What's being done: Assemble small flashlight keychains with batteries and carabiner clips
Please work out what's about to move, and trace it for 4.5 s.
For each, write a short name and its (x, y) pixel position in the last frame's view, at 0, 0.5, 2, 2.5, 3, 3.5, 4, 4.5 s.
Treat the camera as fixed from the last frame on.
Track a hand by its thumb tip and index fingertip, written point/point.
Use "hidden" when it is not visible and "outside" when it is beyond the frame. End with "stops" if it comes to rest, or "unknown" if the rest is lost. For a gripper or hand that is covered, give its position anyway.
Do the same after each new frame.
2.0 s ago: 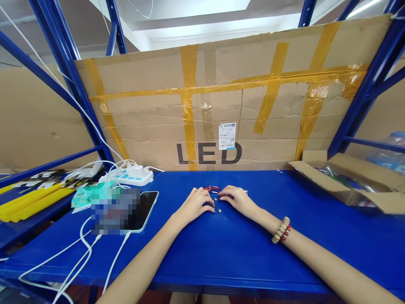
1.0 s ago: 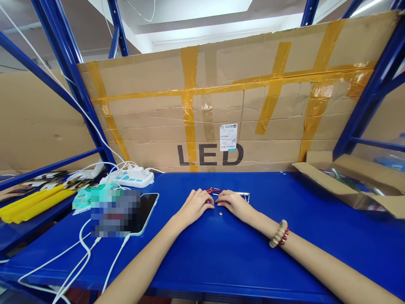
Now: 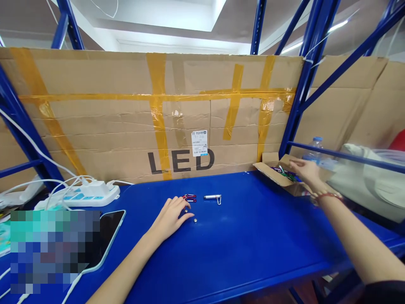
left hand: (194, 214)/(190, 211) (181, 199)/(181, 201) (176, 198)/(177, 199) (177, 198)/(178, 200) (178, 198)/(179, 199) (182, 200)/(184, 203) (178, 198)/(180, 201) (176, 198)/(178, 201)
right hand: (290, 161)/(289, 162) (218, 197)/(215, 188) (183, 209)/(180, 208) (184, 213)/(181, 215) (247, 166)/(243, 166) (280, 167)/(276, 162) (237, 173)/(239, 174) (236, 176)/(237, 176)

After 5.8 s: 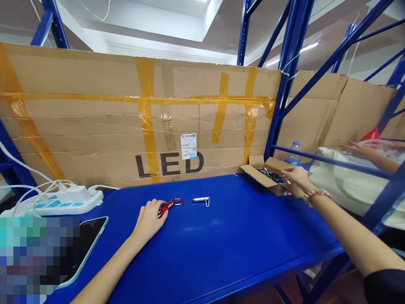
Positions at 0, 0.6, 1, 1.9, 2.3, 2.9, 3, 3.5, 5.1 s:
small open cardboard box of flashlight parts: (271, 177) (271, 177) (271, 177) (273, 177) (259, 197) (253, 198) stops
blue flashlight body: hidden hidden (240, 178) (178, 213) (176, 211) (175, 211) (176, 212) (177, 213) (180, 218)
left hand: (165, 209)/(166, 205) (162, 205)/(163, 202) (179, 211)/(180, 203) (181, 214)/(182, 218) (181, 212)/(180, 218) (182, 212)/(179, 218) (183, 212)/(180, 217) (183, 215)/(181, 219) (186, 220)/(184, 223)

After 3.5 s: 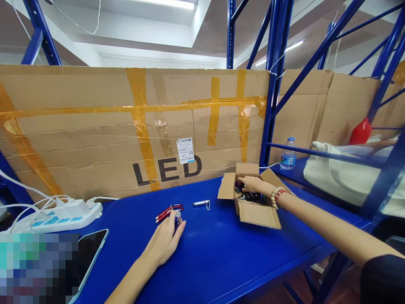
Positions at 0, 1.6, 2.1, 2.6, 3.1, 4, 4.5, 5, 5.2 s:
blue flashlight body: (177, 220) (181, 224) (179, 226) (178, 229) (180, 225) (181, 225) (180, 220) (183, 223) (182, 220)
left hand: (184, 221)/(182, 225) (187, 226)/(186, 229) (186, 227)/(185, 228) (183, 232)/(183, 230) (188, 225)/(186, 230) stops

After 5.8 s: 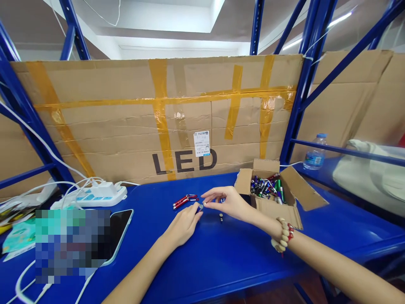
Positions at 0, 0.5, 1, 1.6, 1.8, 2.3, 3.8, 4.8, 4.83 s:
left hand: (202, 210)/(202, 216) (196, 207)/(197, 211) (198, 206)/(201, 206) (204, 214)/(206, 213) (204, 214)/(205, 214) (203, 212)/(204, 209) (201, 211)/(203, 207) (199, 210)/(201, 204) (199, 210)/(201, 204)
right hand: (206, 205)/(201, 198) (201, 202)/(195, 197) (221, 217)/(218, 215) (206, 208)/(207, 210) (206, 207)/(205, 211) (215, 219)/(212, 212) (264, 184)/(258, 178) (269, 196)/(264, 197) (269, 196)/(264, 197)

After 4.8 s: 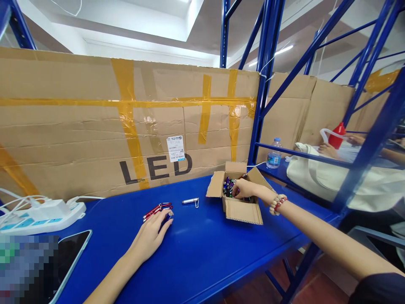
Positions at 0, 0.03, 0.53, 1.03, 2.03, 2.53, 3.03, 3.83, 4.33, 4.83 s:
blue carabiner clip: hidden hidden hidden hidden hidden (231, 172) (206, 234) stops
right hand: (238, 197)/(234, 198) (238, 197)/(234, 198) (241, 184)/(239, 185) (247, 186)/(240, 179) (239, 182)/(237, 181) (230, 173)/(232, 175) (207, 221)/(206, 218) (240, 190)/(234, 189) (235, 193)/(232, 190) (234, 196)/(232, 195)

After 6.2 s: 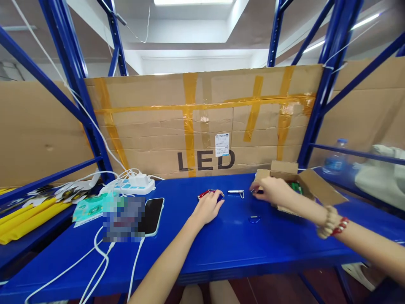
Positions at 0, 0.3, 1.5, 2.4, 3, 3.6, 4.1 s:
small open cardboard box of flashlight parts: (288, 187) (288, 187) (317, 176) stops
blue flashlight body: (220, 196) (219, 196) (219, 196) (206, 193) (228, 201) (218, 197) (222, 197)
silver flashlight keychain: (235, 193) (235, 193) (235, 193) (212, 196) (214, 196) hidden hidden
small flashlight end cap: (252, 191) (250, 195) (242, 213) (242, 213) (235, 207) hidden hidden
left hand: (224, 200)/(223, 196) (222, 199)/(222, 196) (223, 198)/(222, 196) (212, 192)/(209, 192) (233, 201)/(234, 204) (220, 197)/(224, 202) (223, 202)/(223, 200)
right hand: (256, 195)/(252, 193) (241, 213)/(239, 212) (308, 187)/(305, 189) (218, 197)/(216, 195) (237, 211)/(235, 210) (227, 204)/(227, 207) (227, 204)/(226, 207)

